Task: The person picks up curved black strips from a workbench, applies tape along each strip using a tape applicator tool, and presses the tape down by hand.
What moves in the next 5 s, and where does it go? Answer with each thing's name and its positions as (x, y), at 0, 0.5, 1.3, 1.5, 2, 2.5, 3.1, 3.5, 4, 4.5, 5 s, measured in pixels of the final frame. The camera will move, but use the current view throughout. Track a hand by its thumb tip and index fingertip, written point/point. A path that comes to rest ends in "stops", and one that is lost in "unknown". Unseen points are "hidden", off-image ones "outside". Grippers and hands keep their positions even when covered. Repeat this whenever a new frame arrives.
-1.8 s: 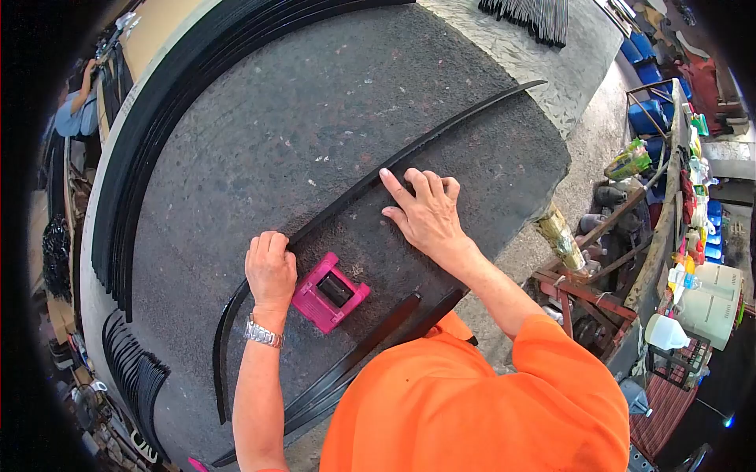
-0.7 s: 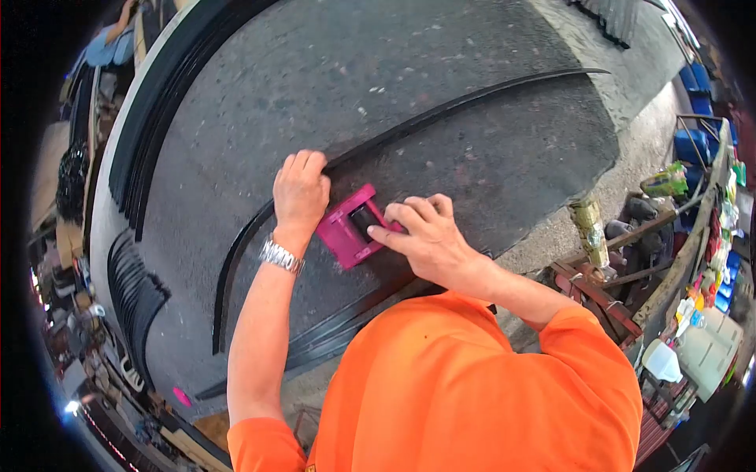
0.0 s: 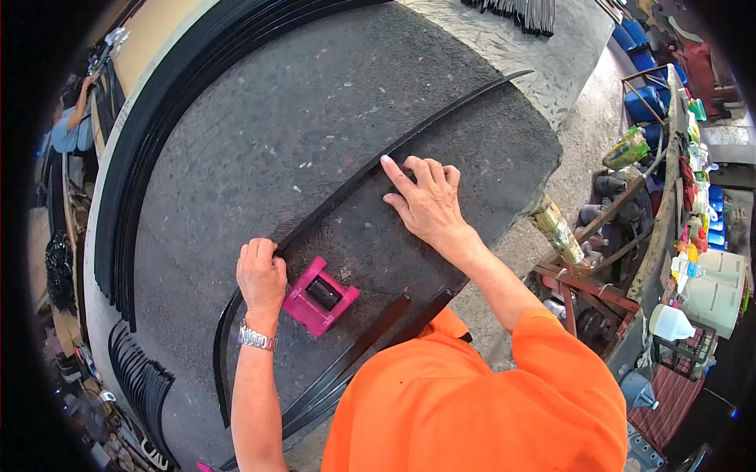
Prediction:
right hand: (391, 199)/(387, 161) (404, 185)/(405, 145) (423, 167)/(429, 130) (431, 161)/(437, 125) (421, 169)/(424, 132) (425, 169)/(431, 132) (358, 304)/(332, 300) (429, 181)/(431, 143) (429, 161)/(436, 123) (436, 157)/(444, 120) (454, 143)/(462, 109)

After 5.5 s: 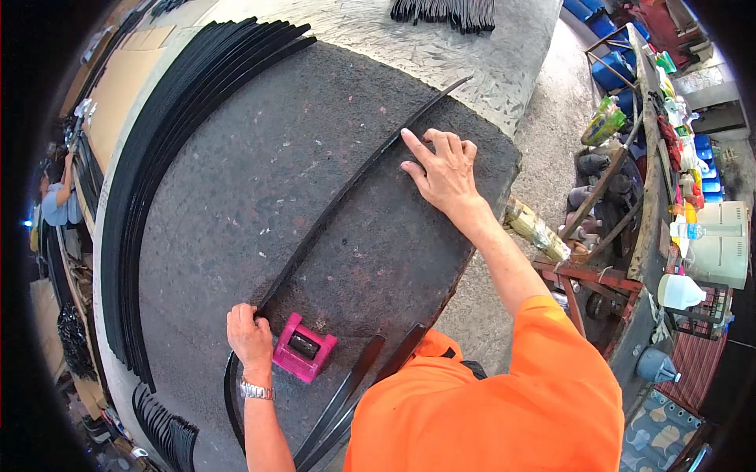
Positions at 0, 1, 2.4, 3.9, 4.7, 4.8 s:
right hand: (409, 165)/(408, 133) (367, 221)/(359, 183) (351, 277)/(329, 261) (340, 255)/(325, 216) (326, 280)/(305, 246) (332, 271)/(312, 236)

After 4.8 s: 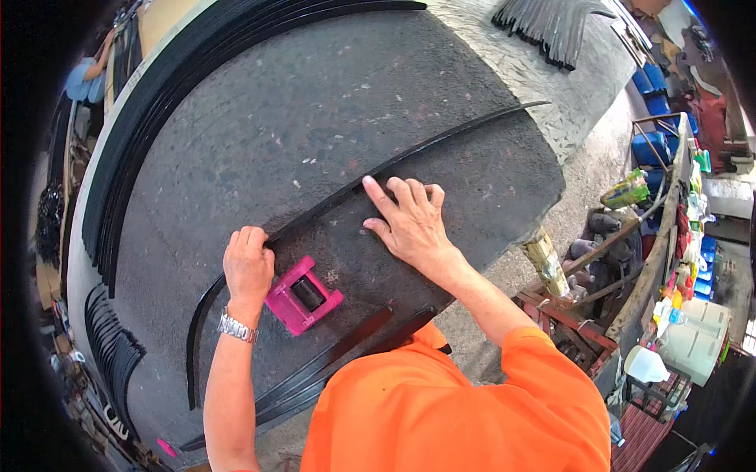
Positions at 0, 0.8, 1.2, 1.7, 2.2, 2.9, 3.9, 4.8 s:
long curved black strip: (301, 221) (298, 214) (296, 198) (297, 201) (301, 210) (304, 214) stops
left hand: (261, 249)/(262, 239) (263, 248)/(263, 239) (262, 245)/(263, 234) (299, 226)/(294, 215) (311, 218)/(308, 210) stops
right hand: (370, 225)/(370, 182) (424, 240)/(439, 200) (455, 276)/(479, 242) (524, 210)/(547, 174) (494, 169)/(505, 127) (481, 160)/(489, 118) (484, 160)/(492, 120) (479, 177)/(484, 136)

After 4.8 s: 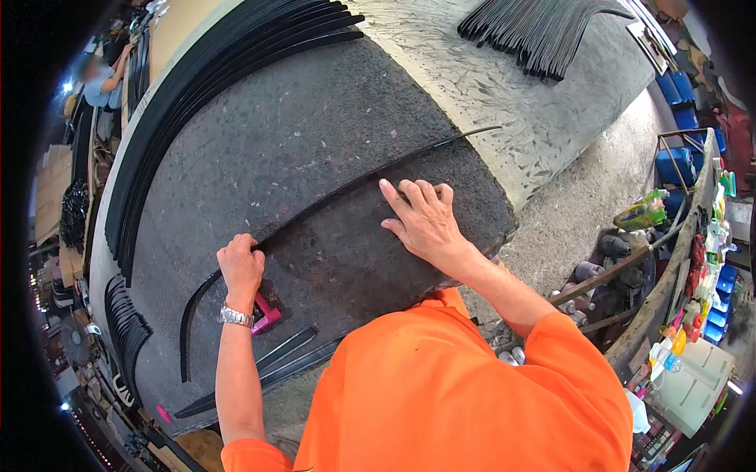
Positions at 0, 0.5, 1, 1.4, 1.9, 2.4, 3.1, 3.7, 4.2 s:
long curved black strip: (276, 234) (290, 220) (235, 247) stops
left hand: (254, 251)/(252, 245) (254, 250)/(252, 237) (207, 321)/(200, 325) (211, 349)/(212, 352) (214, 362)/(212, 360) (232, 395)/(229, 395) (215, 393)/(210, 389) (209, 393)/(204, 387) (210, 394)/(205, 385)
right hand: (389, 224)/(387, 184) (410, 224)/(405, 186) (408, 213)/(405, 178) (385, 246)/(394, 212) (350, 292)/(348, 270) (341, 342)/(346, 328) (240, 388)/(221, 377) (220, 369)/(204, 354) (220, 367)/(205, 354)

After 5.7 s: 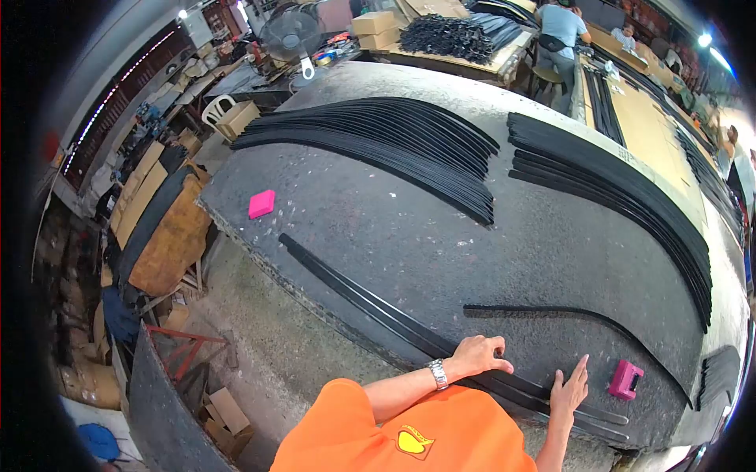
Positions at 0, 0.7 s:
left hand: (513, 370)/(498, 352) (529, 370)/(525, 365)
right hand: (559, 375)/(588, 356) (615, 405)/(624, 392)

